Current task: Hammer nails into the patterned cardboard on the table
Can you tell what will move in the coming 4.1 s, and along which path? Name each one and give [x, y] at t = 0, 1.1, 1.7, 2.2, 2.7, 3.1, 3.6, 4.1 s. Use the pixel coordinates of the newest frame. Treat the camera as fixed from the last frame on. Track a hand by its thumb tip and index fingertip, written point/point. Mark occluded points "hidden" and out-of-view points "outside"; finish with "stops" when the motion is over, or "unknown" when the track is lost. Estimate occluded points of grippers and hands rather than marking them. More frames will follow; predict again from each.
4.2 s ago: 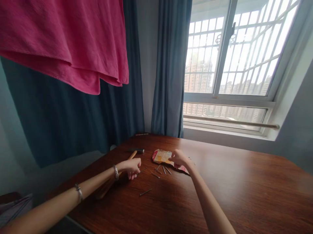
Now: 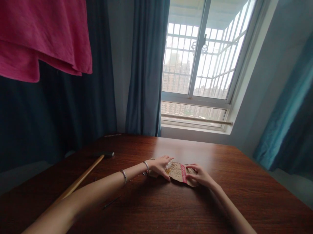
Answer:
thin metal nail: [94, 184] [94, 184] [94, 184] [93, 188] [121, 175] [141, 166] [173, 161] [173, 163]
left hand: [168, 183]/[176, 159] [174, 176]/[176, 165] [123, 167]/[120, 169] [96, 183]/[90, 185] [97, 183]/[94, 181] [142, 165]/[140, 167] [174, 163]/[174, 164] [170, 163]/[172, 168]
right hand: [188, 175]/[186, 167] [186, 176]/[185, 168] [193, 168]/[191, 165] [196, 170]/[194, 167] [196, 170]/[194, 167] [196, 170]/[194, 167] [199, 169]/[196, 166] [108, 180]/[109, 168]

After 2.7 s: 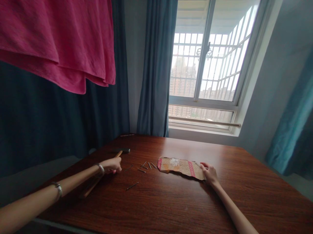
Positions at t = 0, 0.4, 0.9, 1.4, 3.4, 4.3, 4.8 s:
wooden-handled hammer: [107, 169] [107, 169] [107, 169] [107, 169] [180, 147] [203, 164] [205, 165]
thin metal nail: [139, 164] [155, 158] [181, 156] [181, 157] hidden [181, 158] [181, 158]
left hand: [120, 171]/[118, 168] [155, 158]/[154, 159] [181, 159]/[181, 159] [178, 158]/[180, 163] unknown
right hand: [202, 165]/[199, 164] [202, 165]/[200, 164] [204, 164]/[202, 162] [132, 166]/[131, 157] [181, 161]/[180, 160] [204, 174]/[204, 171] [205, 174]/[205, 171]

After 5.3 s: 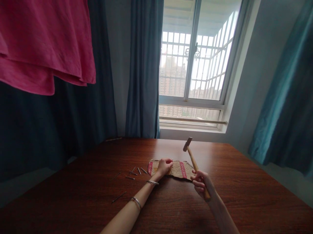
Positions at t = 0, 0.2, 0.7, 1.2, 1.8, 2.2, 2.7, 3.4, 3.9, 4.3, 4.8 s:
wooden-handled hammer: [195, 165] [194, 166] [189, 170] [187, 174] [187, 175] [187, 174] [187, 176] [187, 176] [187, 174] [191, 174] [214, 175]
left hand: [172, 163]/[173, 162] [172, 163]/[173, 162] [172, 164]/[174, 163] [172, 164]/[174, 163] [173, 164]/[174, 164] [172, 164]/[174, 164] [172, 165]/[174, 164] [173, 165]/[175, 165] [173, 164]/[175, 165] [172, 165]/[174, 163] [169, 160]/[171, 154]
right hand: [195, 176]/[196, 173] [194, 172]/[196, 176] [194, 171]/[191, 180] [191, 174]/[189, 183] [191, 174]/[189, 183] [191, 175]/[188, 183] [191, 175]/[188, 184] [190, 175]/[188, 184] [190, 175]/[188, 185] [193, 176]/[192, 184] [212, 179]/[216, 185]

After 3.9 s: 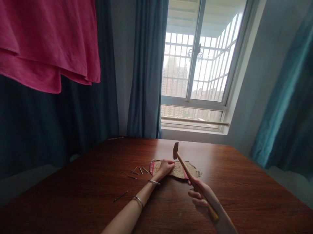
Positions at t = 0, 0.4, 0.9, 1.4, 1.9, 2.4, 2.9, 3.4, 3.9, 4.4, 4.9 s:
wooden-handled hammer: [189, 175] [194, 175] [216, 177] [220, 182] [220, 183] [220, 183] [219, 184] stops
thin metal nail: [122, 172] [122, 172] [122, 172] hidden hidden hidden hidden hidden [115, 178] [136, 162] [180, 160]
left hand: [175, 165]/[176, 166] [174, 165]/[176, 164] [171, 160]/[173, 154] [172, 180]/[173, 162] [174, 179]/[173, 163] [173, 179]/[173, 163] [174, 176]/[172, 161] [137, 159]/[137, 160] [113, 178]/[115, 177] [136, 161]/[136, 162] [179, 161]/[178, 162]
right hand: [192, 175]/[190, 185] [196, 177]/[195, 185] [214, 180]/[218, 186] [219, 184]/[221, 192] [219, 185]/[222, 194] [219, 186]/[222, 194] [216, 187]/[222, 196] [220, 184]/[226, 198] [221, 184]/[226, 198] [214, 173]/[214, 178] [181, 160]/[179, 161]

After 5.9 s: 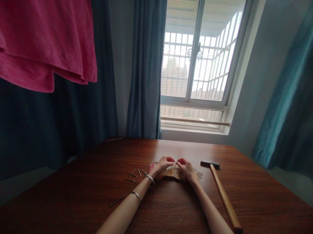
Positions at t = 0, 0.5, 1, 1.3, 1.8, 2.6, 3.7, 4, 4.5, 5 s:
right hand: [178, 162]/[178, 162] [178, 163]/[178, 164] [178, 163]/[177, 163] [178, 163]/[177, 163] [178, 164]/[177, 163] [178, 165]/[176, 165] [178, 165]/[176, 166] [180, 164]/[178, 164] [220, 185]/[224, 185] [221, 188]/[223, 194]

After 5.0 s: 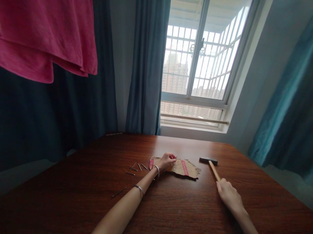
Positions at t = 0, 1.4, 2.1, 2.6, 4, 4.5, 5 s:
wooden-handled hammer: [220, 183] [195, 171] [194, 169] [194, 172] [195, 171] [194, 171] [194, 173]
right hand: [219, 183]/[220, 188] [196, 168]/[194, 175] [195, 169]/[194, 175] [196, 170]/[195, 177] stops

